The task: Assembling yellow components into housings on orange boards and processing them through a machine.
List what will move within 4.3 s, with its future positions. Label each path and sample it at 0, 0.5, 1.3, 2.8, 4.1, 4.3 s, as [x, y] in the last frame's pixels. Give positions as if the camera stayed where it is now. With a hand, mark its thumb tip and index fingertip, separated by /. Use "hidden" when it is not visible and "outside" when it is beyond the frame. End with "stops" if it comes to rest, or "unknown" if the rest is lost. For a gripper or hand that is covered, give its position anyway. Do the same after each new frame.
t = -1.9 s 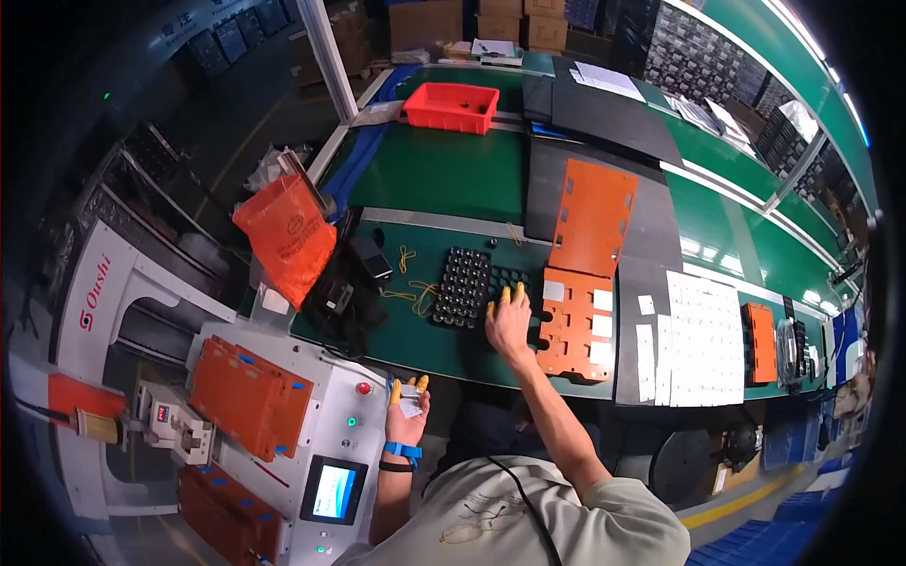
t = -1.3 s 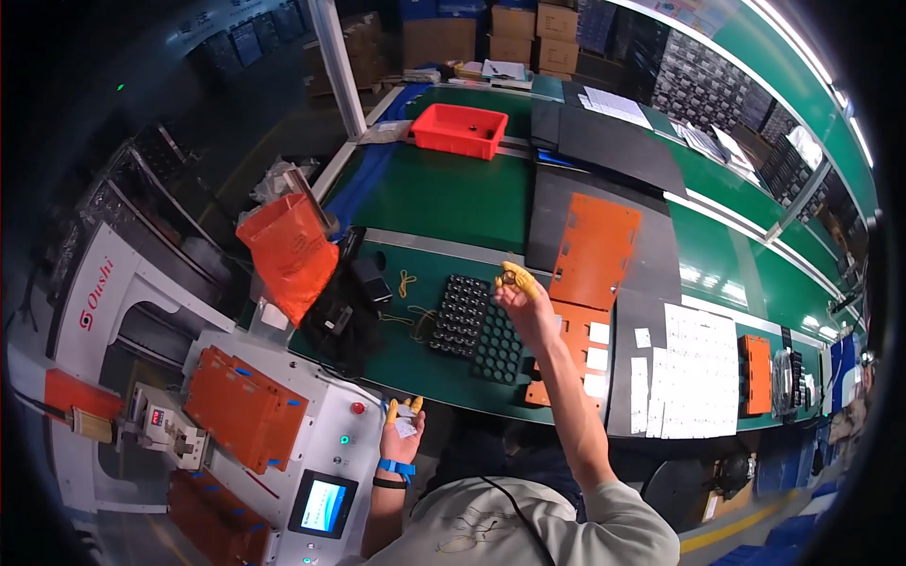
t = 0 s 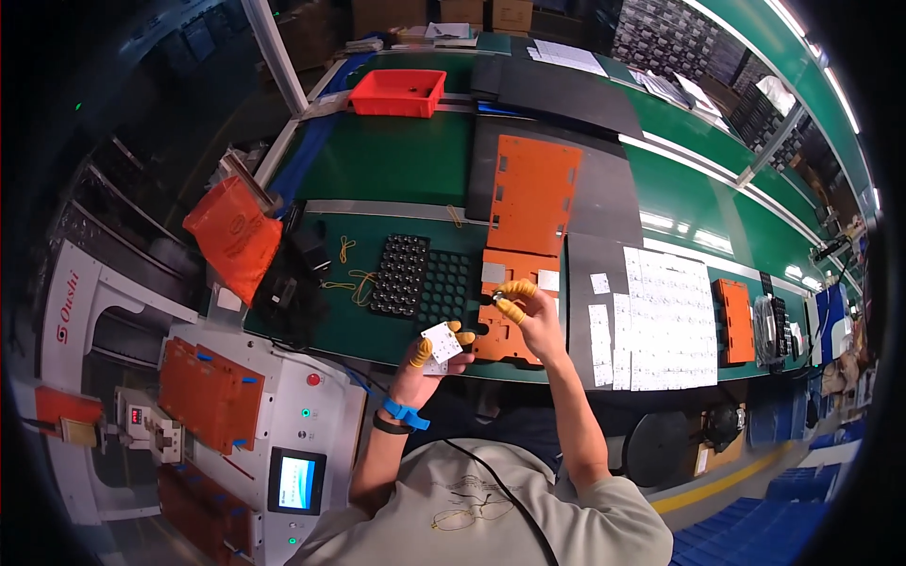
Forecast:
small black round component: [497, 296] [505, 320] [479, 357] [488, 358] hidden hidden
white square circuit board: [442, 342] [456, 337] [468, 359] [483, 355] [482, 299] [491, 299]
left hand: [423, 340]/[454, 323] [461, 346]/[456, 314] [487, 374]/[465, 332] [493, 373]/[478, 336] [468, 294]/[459, 299] [477, 296]/[468, 301]
right hand: [499, 302]/[499, 290] [512, 324]/[507, 310] [490, 372]/[486, 346] [501, 371]/[491, 347] [506, 357]/[518, 331] [520, 361]/[532, 336]

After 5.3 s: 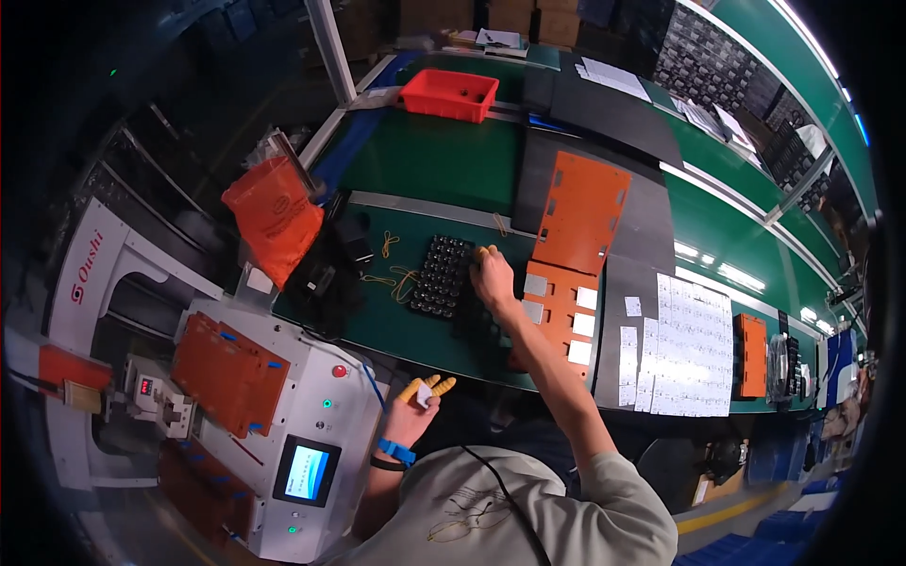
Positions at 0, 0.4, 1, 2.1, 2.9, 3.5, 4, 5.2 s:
small black round component: hidden hidden [469, 247] [438, 359] [460, 381] [482, 379] [503, 384] hidden
white square circuit board: [423, 395] [422, 396] [430, 382] [427, 366] [449, 379] [473, 374] [500, 385] [520, 342]
left hand: [414, 378]/[434, 375] [409, 380]/[433, 379] [414, 370]/[438, 366] [424, 378]/[420, 341] [448, 386]/[444, 354] [454, 368]/[471, 362] [479, 363]/[518, 361] [511, 339]/[501, 338]
right hand: [474, 265]/[477, 253] [468, 259]/[465, 248] [467, 253]/[467, 249] [447, 365]/[443, 346] [473, 388]/[464, 370] [498, 388]/[489, 369] [505, 393]/[508, 366] [549, 370]/[555, 350]

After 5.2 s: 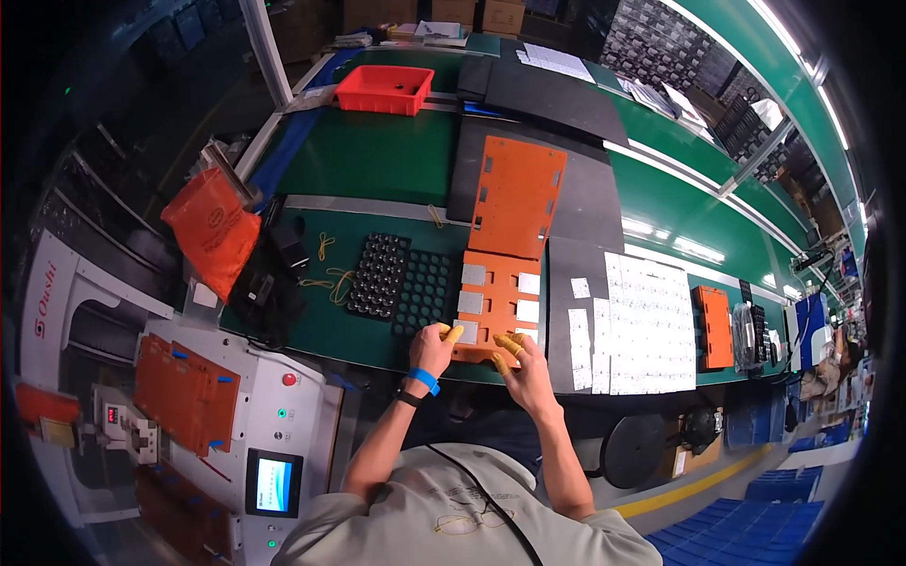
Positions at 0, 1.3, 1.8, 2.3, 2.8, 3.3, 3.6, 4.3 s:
orange hinged fixture: [507, 259] [494, 308] [492, 294] [556, 227] [344, 211] [171, 320] [155, 379] [165, 390]
orange hinged fixture: [184, 392] [184, 392] [184, 392] [180, 377] [166, 378] [183, 466] [245, 534] [239, 522]
left hand: [456, 330]/[446, 330] [480, 355]/[462, 338] [490, 335]/[473, 321] [210, 404]/[227, 393] [173, 389]/[188, 383] [207, 523]/[190, 504] outside/[249, 565] outside/[242, 556]
right hand: [495, 359]/[499, 338] [537, 364]/[537, 358] [549, 301]/[534, 288] [587, 285]/[581, 278] [440, 231]/[417, 210] [219, 292]/[206, 285] [172, 346]/[171, 355] [178, 381]/[191, 393]

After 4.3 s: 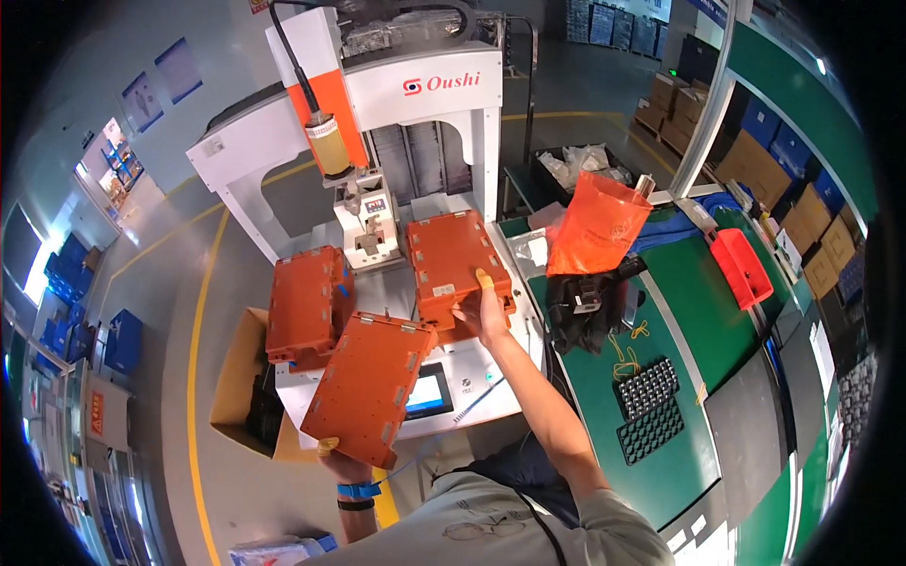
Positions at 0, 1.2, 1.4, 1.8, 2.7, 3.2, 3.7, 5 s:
orange hinged fixture: [369, 388] [481, 401] [511, 415] [585, 455] [679, 479] [679, 477] [680, 482] [713, 458]
left hand: [333, 437]/[332, 402] [404, 426]/[419, 398] [422, 415]/[456, 402] [511, 437]/[547, 419] [645, 490]/[650, 493] [622, 506]/[625, 503] [624, 492]/[628, 469] [678, 443]/[671, 432]
right hand: [476, 274]/[465, 289] [492, 370]/[492, 356] [519, 408]/[522, 394] [542, 495]/[554, 483] [633, 513]/[672, 486] [631, 511]/[663, 484] [636, 507]/[662, 491] [689, 481]/[685, 496]

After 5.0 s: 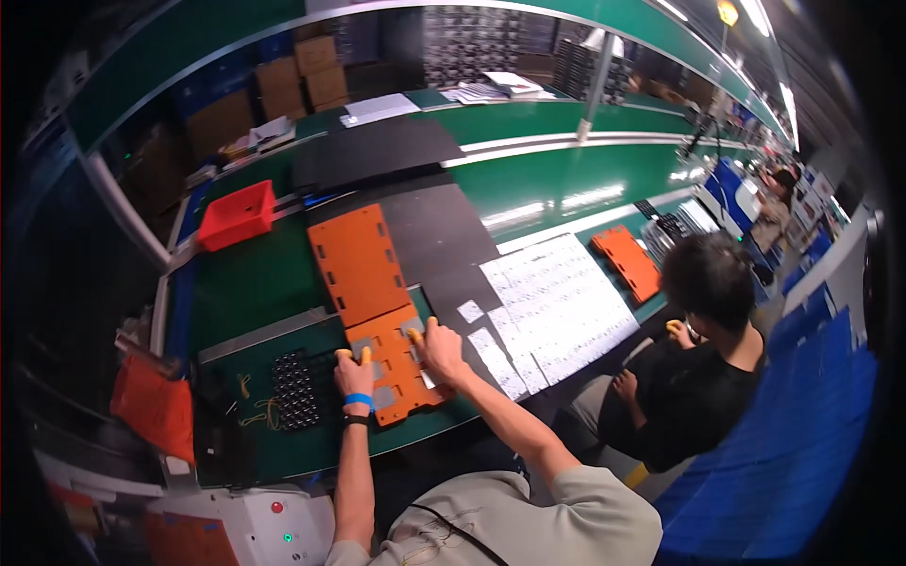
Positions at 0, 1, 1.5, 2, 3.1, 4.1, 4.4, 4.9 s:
white board with black knob: [413, 328] [447, 225] [436, 232] stops
white board with black knob: [364, 348] [373, 343] [400, 403] [437, 274] [468, 231] stops
white board with black knob: [377, 372] [375, 364] [401, 411] [445, 285] [465, 247] stops
white board with black knob: [430, 378] [430, 378] [430, 378] [430, 378] [439, 375] [434, 259] [408, 250] [398, 252]
white board with black knob: [384, 398] [384, 398] [384, 398] [384, 398] [390, 399] [410, 385] [389, 372] [417, 383]
left hand: [365, 348]/[351, 356] [362, 349]/[368, 352] [410, 391]/[424, 396] [391, 399]/[407, 410] [380, 396]/[371, 402] [396, 388]/[406, 390] [392, 384]/[396, 388] [419, 391]/[421, 399]
right hand: [412, 330]/[432, 331] [439, 227]/[442, 229] [413, 399]/[416, 382] [444, 271]/[445, 276] [448, 378]/[456, 378] [441, 260]/[449, 262] [419, 260]/[424, 256] [429, 374]/[431, 368]

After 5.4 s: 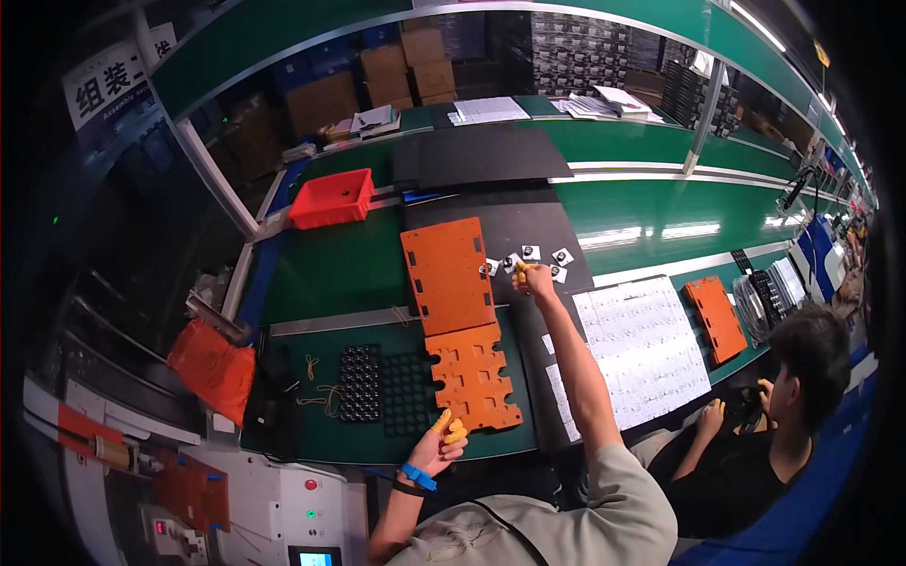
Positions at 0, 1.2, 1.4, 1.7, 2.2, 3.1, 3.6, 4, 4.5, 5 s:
white square circuit board: [549, 344] hidden hidden hidden hidden [477, 398] [480, 403] [484, 405] stops
white square circuit board: hidden [565, 388] [565, 388] [565, 388] [565, 388] [557, 386] [553, 385] [524, 396] [482, 410] [489, 409]
left hand: [447, 411]/[449, 430] [497, 442]/[450, 402] [497, 442]/[455, 402] [490, 429]/[459, 395] [467, 363]/[501, 367] [464, 379]/[484, 376] [469, 383]/[488, 384] [473, 384]/[499, 379] [478, 382]/[488, 384] [480, 383]/[500, 384]
right hand: [521, 268]/[515, 269] [517, 350]/[527, 328] [520, 344]/[525, 327] [531, 334]/[531, 333] [491, 384]/[485, 367] [532, 400]/[564, 375] [525, 372]/[524, 355] [522, 373]/[521, 358] [539, 394]/[543, 382] [534, 401]/[534, 390]

